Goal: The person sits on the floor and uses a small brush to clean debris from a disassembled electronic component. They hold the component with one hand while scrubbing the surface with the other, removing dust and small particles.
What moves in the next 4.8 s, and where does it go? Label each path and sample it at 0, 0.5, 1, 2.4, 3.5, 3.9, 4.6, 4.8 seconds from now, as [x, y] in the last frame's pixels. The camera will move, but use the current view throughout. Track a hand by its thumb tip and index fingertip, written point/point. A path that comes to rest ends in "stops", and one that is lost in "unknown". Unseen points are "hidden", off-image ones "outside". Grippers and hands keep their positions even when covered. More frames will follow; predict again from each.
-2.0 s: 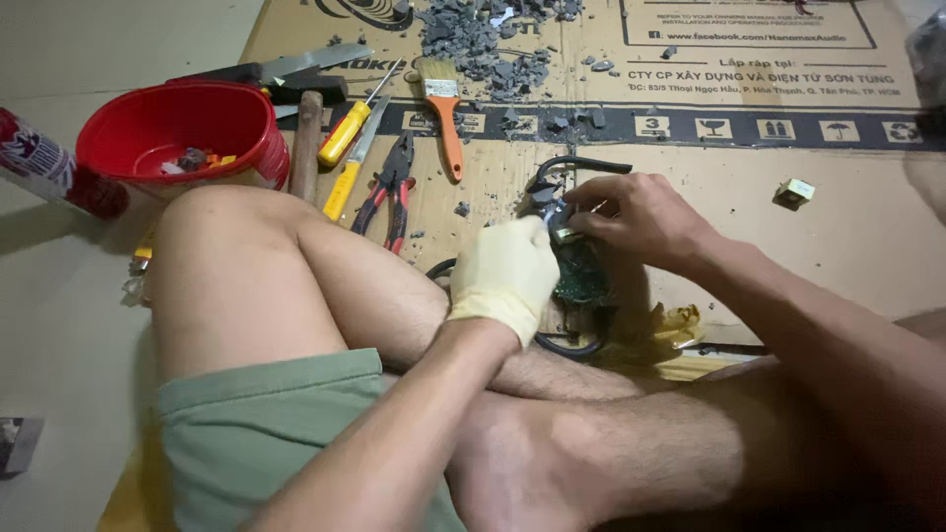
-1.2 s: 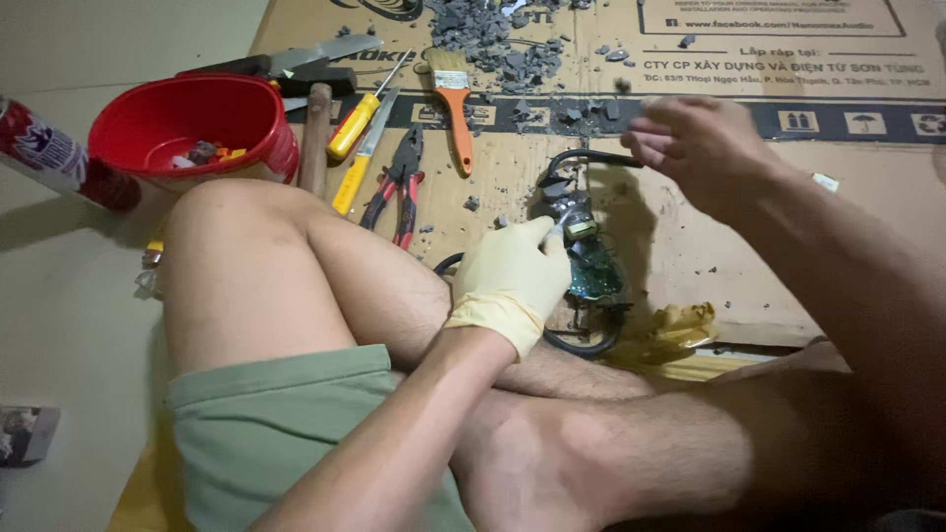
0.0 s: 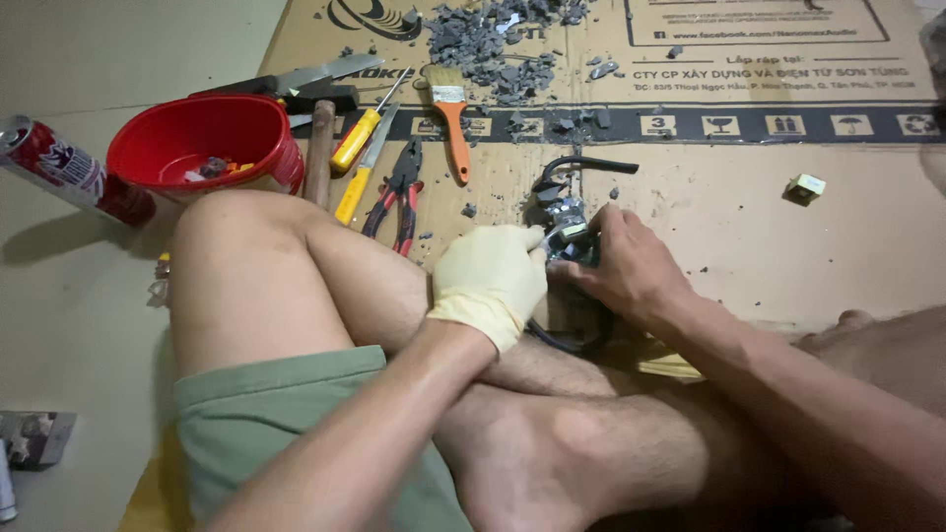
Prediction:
green circuit board with black cables: [572, 245] [572, 238] [565, 230] [558, 230] stops
small yellow-handled tool with white wrapping: [541, 245] [535, 233] [528, 229] [526, 239] [534, 243] stops
left hand: [546, 245]/[550, 240] [534, 233]/[540, 225] [528, 227]/[534, 231] [531, 229]/[533, 242] [525, 253]/[519, 259] [527, 238]/[522, 262] [526, 239]/[533, 257] [519, 241]/[526, 261]
right hand: [559, 270]/[591, 235] [565, 247]/[590, 222] [549, 233]/[586, 219] [551, 246]/[558, 214] stops

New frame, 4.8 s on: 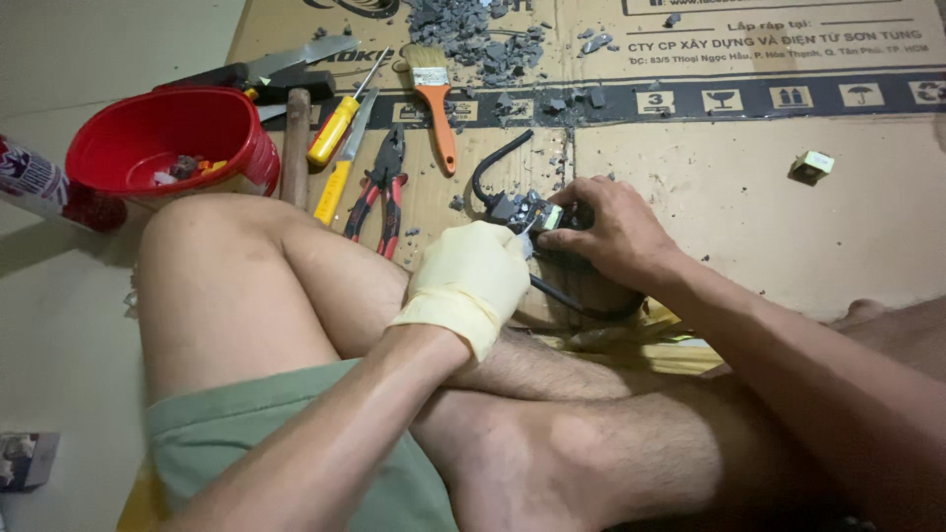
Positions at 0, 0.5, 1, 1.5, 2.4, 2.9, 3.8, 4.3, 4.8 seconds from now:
small yellow-handled tool with white wrapping: [525, 239] [529, 234] [530, 237] [517, 219] [525, 214] [499, 229] [490, 252] [503, 222] [513, 223]
left hand: [513, 236]/[521, 255] [516, 230]/[519, 248] [515, 230]/[509, 256] [506, 230]/[489, 236] [506, 205]/[494, 213] [515, 223]/[508, 222] [490, 176]/[506, 240] [499, 217]/[507, 218] [508, 216]/[519, 213]
right hand: [542, 238]/[553, 201] [544, 234]/[554, 200] [543, 238]/[555, 203] [546, 239]/[557, 207] [545, 239]/[558, 209] [543, 238]/[553, 203] [520, 239]/[515, 230] [573, 242]/[592, 212] [568, 253]/[579, 217]

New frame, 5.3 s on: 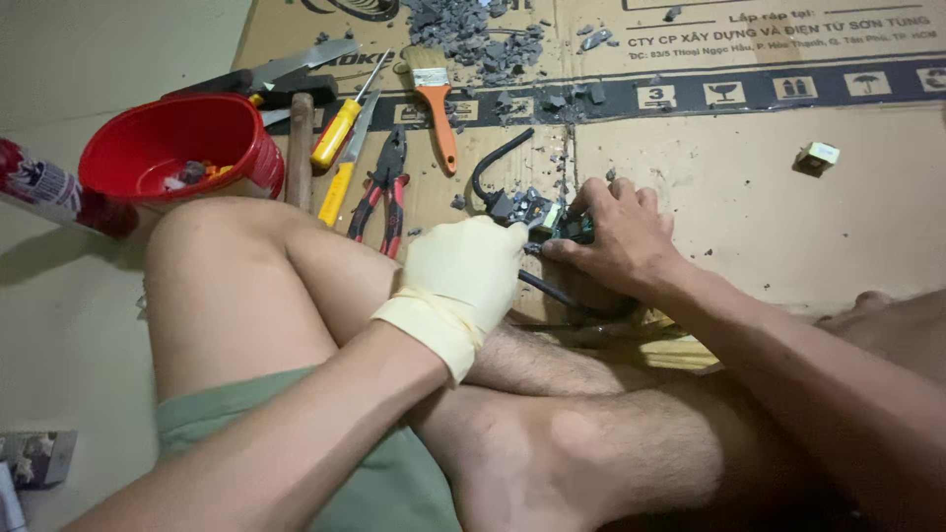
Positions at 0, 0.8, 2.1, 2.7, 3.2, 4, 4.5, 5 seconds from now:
green circuit board with black cables: [553, 225] [553, 227] [554, 220] [560, 217] [544, 233] [534, 228] [548, 224] [543, 226]
left hand: [508, 250]/[511, 251] [510, 251]/[516, 268] [530, 236]/[539, 253] [525, 246]/[531, 248] [518, 228]/[527, 219] [518, 238]/[528, 244] [520, 243]/[531, 248] [513, 250]/[523, 265]
right hand: [549, 245]/[578, 211] [547, 246]/[579, 212] [549, 247]/[583, 210] [550, 247]/[583, 210] [549, 203]/[571, 177] [565, 238]/[571, 201] stops

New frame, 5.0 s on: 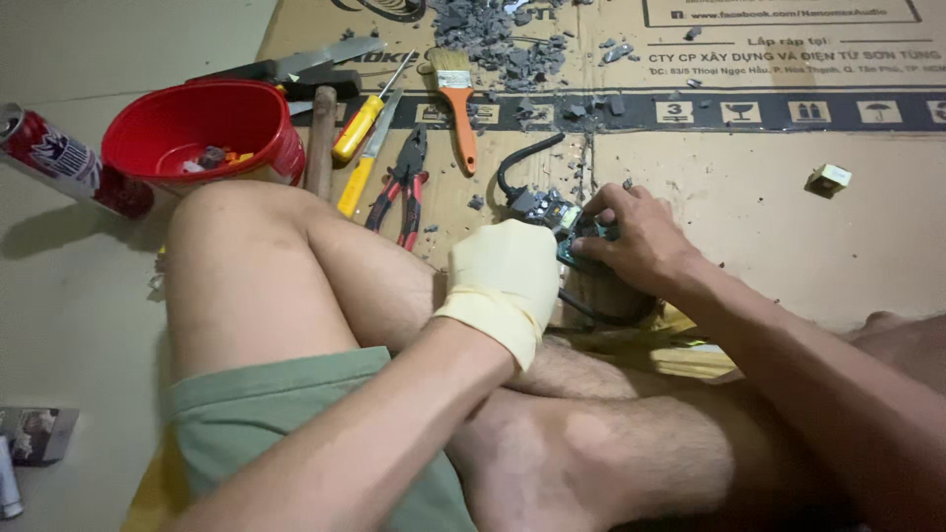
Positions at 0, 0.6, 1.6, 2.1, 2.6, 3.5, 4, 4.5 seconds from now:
small yellow-handled tool with white wrapping: [553, 230] [550, 232] [546, 209] [541, 209] [540, 206] [516, 203] hidden hidden
left hand: [531, 252]/[538, 267] [543, 235]/[552, 247] [550, 214]/[542, 224] [537, 219]/[541, 224] [532, 217]/[543, 227] [505, 182]/[496, 194] [566, 196]/[553, 207] [554, 223]/[546, 232]

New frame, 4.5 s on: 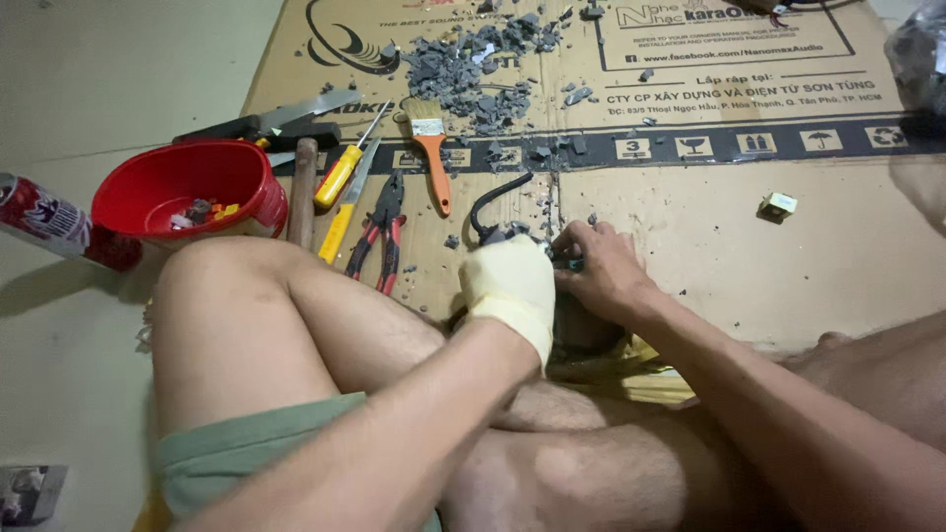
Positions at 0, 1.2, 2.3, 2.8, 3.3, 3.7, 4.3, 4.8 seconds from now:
green circuit board with black cables: [553, 257] [543, 273] [554, 242] [528, 267] [528, 262] [529, 262] [529, 259] [522, 261]
small yellow-handled tool with white wrapping: hidden [513, 261] [502, 267] [499, 277] [517, 267] [516, 270] [495, 288] [500, 292]
left hand: [523, 261]/[518, 268] [512, 275]/[504, 285] [499, 278]/[506, 270] [486, 282]/[503, 278] [511, 291]/[514, 295] [493, 296]/[503, 295] [494, 271]/[506, 281] [508, 278]/[514, 287]
right hand: [554, 276]/[557, 249] [590, 107]/[576, 121] [572, 270]/[576, 247] [542, 280]/[543, 267] [540, 284]/[551, 271] stops

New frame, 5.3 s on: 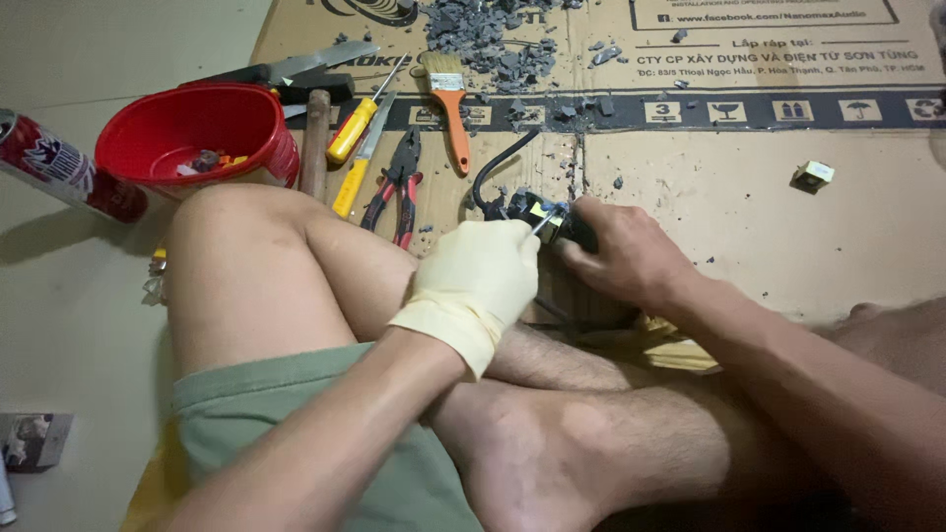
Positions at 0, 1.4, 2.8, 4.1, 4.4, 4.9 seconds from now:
green circuit board with black cables: [554, 220] [561, 225] [569, 236] [590, 215] [594, 208] [581, 227]
small yellow-handled tool with white wrapping: [537, 229] hidden [537, 254] [533, 215] [530, 214] hidden
left hand: [534, 235]/[526, 247] [519, 211]/[518, 216] [525, 253]/[522, 265] [534, 220]/[530, 241] [530, 218]/[524, 244] [511, 204]/[505, 207]
right hand: [564, 243]/[571, 236] [560, 245]/[579, 237] [599, 241]/[613, 231] [623, 243]/[641, 206] [596, 243]/[632, 199] [578, 260]/[603, 211]

